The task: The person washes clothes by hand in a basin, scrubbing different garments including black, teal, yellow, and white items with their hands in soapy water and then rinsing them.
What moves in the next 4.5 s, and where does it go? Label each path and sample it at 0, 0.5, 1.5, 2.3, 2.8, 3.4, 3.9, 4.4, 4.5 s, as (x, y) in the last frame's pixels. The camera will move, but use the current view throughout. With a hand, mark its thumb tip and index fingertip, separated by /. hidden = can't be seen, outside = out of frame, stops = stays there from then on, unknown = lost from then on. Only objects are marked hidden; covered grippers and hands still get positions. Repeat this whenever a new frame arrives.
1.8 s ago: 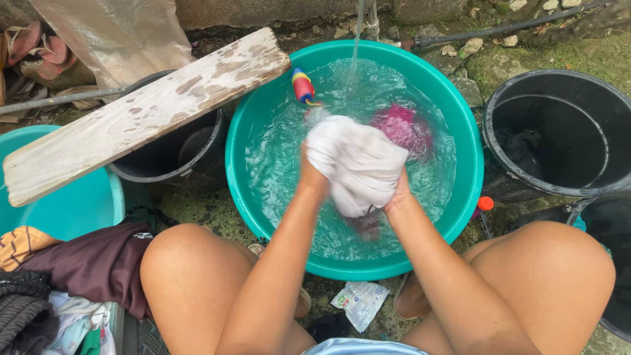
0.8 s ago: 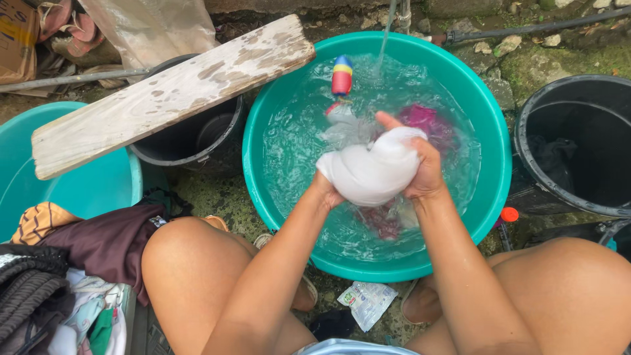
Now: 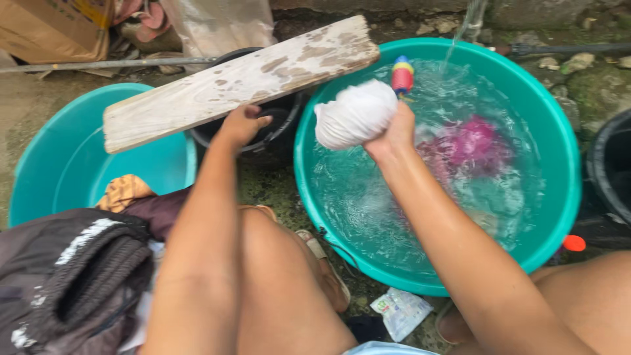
white garment with black trim: (355, 114) (275, 131) stops
small white cloth with pink trim: (404, 130) (404, 130) (382, 212) (393, 209) (407, 179) (407, 173) (272, 110) (253, 140) (253, 140)
small red and pink patterned cloth: (434, 168) (434, 168) (434, 168) (434, 168) (434, 168) (434, 168) (434, 168) (427, 217) (417, 215)
left hand: (269, 125)/(257, 114) (267, 155)/(258, 148) (351, 185)/(360, 171) (380, 187)/(388, 196) (404, 189)/(395, 179) (425, 164)/(421, 176) (290, 103)/(278, 108) (405, 200)/(398, 191) (402, 202)/(397, 199)
right hand: (384, 95)/(369, 86) (303, 136)/(306, 129) (372, 212)/(371, 211) (413, 201)/(416, 204) (428, 168)/(416, 169) (441, 159)/(425, 172) (427, 152)/(426, 147) (414, 231)/(420, 225) (406, 222)/(407, 222)

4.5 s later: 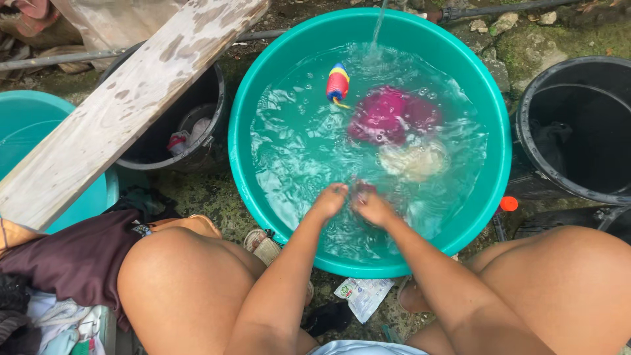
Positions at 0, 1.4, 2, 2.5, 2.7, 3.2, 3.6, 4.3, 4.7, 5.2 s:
small red and pink patterned cloth: (363, 195) (380, 164) (387, 137) (605, 240) stops
small cream cloth: (414, 160) (414, 160) (414, 160) (414, 160) (414, 160) (414, 160) (393, 164) (360, 174) stops
left hand: (345, 185)/(342, 182) (393, 156)/(382, 150) (417, 121)/(423, 130) outside (607, 156)/(583, 147) (341, 169)/(330, 163) (329, 189)/(324, 188) (328, 174)/(326, 172) (342, 167)/(350, 169) (347, 195)/(336, 163)
right hand: (352, 204)/(355, 204) (406, 143)/(393, 147) (450, 112)/(424, 145) outside outside (398, 178)/(411, 154) (359, 187)/(368, 180) (372, 168)/(381, 170) (353, 163)/(352, 163) (345, 165)/(340, 166)

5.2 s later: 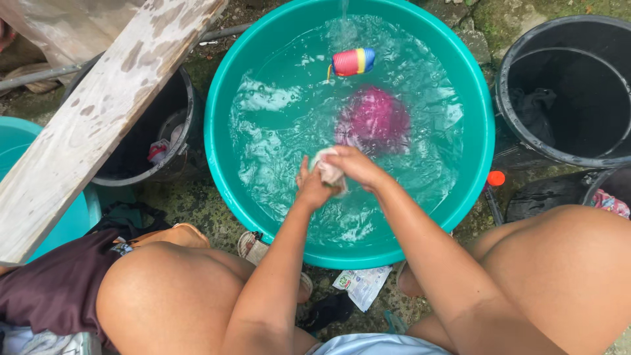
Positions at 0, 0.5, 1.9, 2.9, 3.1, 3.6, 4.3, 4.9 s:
small cream cloth: (329, 168) (393, 157) hidden hidden hidden hidden (622, 197) (622, 197)
magenta garment: (373, 121) (373, 121) (359, 161) (331, 182) (301, 176) (321, 175) (331, 188) (380, 137)
left hand: (338, 188)/(325, 157) (377, 132)/(375, 130) (312, 183)/(298, 174) (286, 156)/(287, 161) (288, 169)/(299, 175) (313, 147)/(322, 134) (323, 171)/(320, 132) (344, 154)/(339, 143)
right hand: (333, 158)/(328, 159) (390, 126)/(380, 132) (361, 153)/(380, 130) (370, 160)/(382, 149) (311, 177)/(309, 180) (336, 129)/(326, 122) (338, 184)/(340, 181) (416, 77)/(407, 89)

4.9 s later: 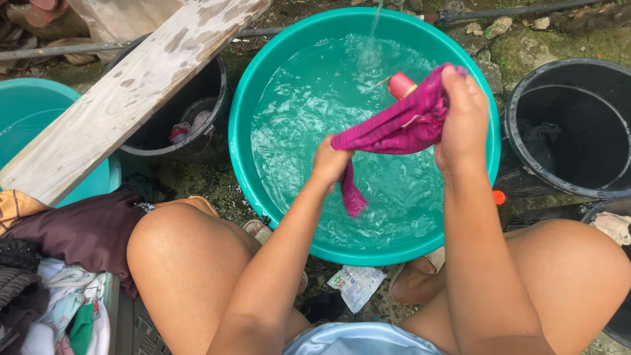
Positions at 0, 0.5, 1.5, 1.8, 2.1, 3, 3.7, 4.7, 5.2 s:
magenta garment: (396, 128) (364, 136) (440, 158) outside (598, 275) stops
left hand: (358, 148)/(354, 138) (358, 112)/(344, 113) (437, 128)/(451, 137) (511, 167)/(493, 158) (437, 162)/(425, 151) outside outside (374, 146)/(359, 117) (144, 227)/(2, 200)
right hand: (435, 79)/(426, 89) (389, 109)/(369, 112) (482, 138)/(477, 148) outside/(621, 208) (484, 170)/(467, 165) outside outside (370, 157)/(369, 134) (182, 182)/(157, 131)

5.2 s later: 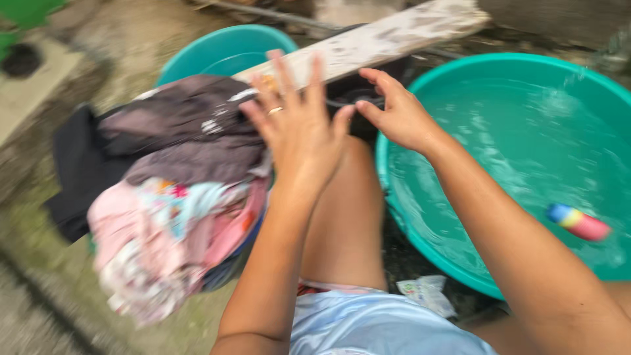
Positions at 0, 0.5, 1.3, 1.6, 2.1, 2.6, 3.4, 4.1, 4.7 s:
bunch of dark brown shorts and pale pink clothes: (187, 128) (239, 120) (538, 149) stops
pink patterned garment: (148, 247) (148, 247) (148, 247) (148, 247) (261, 296) (287, 277) (429, 90) (473, 125) (473, 125)
maroon and orange garment: (264, 85) (264, 85) (264, 85) (264, 85) (264, 85) (264, 85) (310, 137) (326, 155) (335, 109)
left hand: (349, 117)/(313, 60) (263, 131)/(224, 133) (392, 173)/(382, 113) (273, 218)/(267, 202) (282, 291)/(252, 293) (293, 284)/(288, 286) (449, 155)/(448, 113) (353, 145)/(344, 137) (349, 122)/(341, 112)
right hand: (364, 111)/(367, 74) (288, 142)/(280, 102) (449, 167)/(462, 134) (282, 213)/(275, 193) (267, 270)/(265, 259) (276, 255)/(272, 245) (438, 153)/(465, 78) (341, 120)/(340, 107) (355, 89)/(360, 90)

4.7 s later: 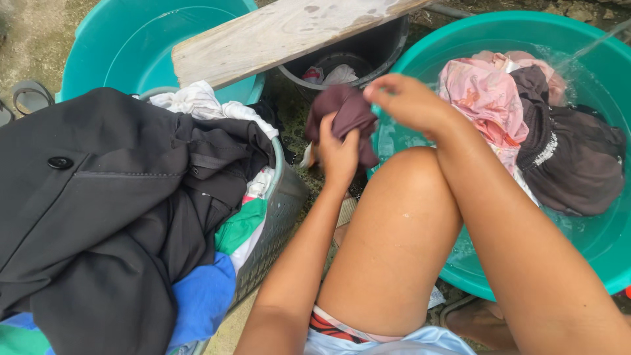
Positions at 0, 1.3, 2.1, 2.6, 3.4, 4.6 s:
maroon and orange garment: (341, 120) (451, 206) (494, 216) outside (468, 235) (619, 225)
left hand: (356, 130)/(344, 115) (480, 259)/(481, 207) (489, 208)/(497, 182) outside/(616, 182) (468, 209)/(455, 190) (494, 253)/(494, 192)
right hand: (370, 93)/(372, 89) (494, 233)/(504, 235) (523, 204)/(526, 207) outside (459, 194)/(455, 195) outside

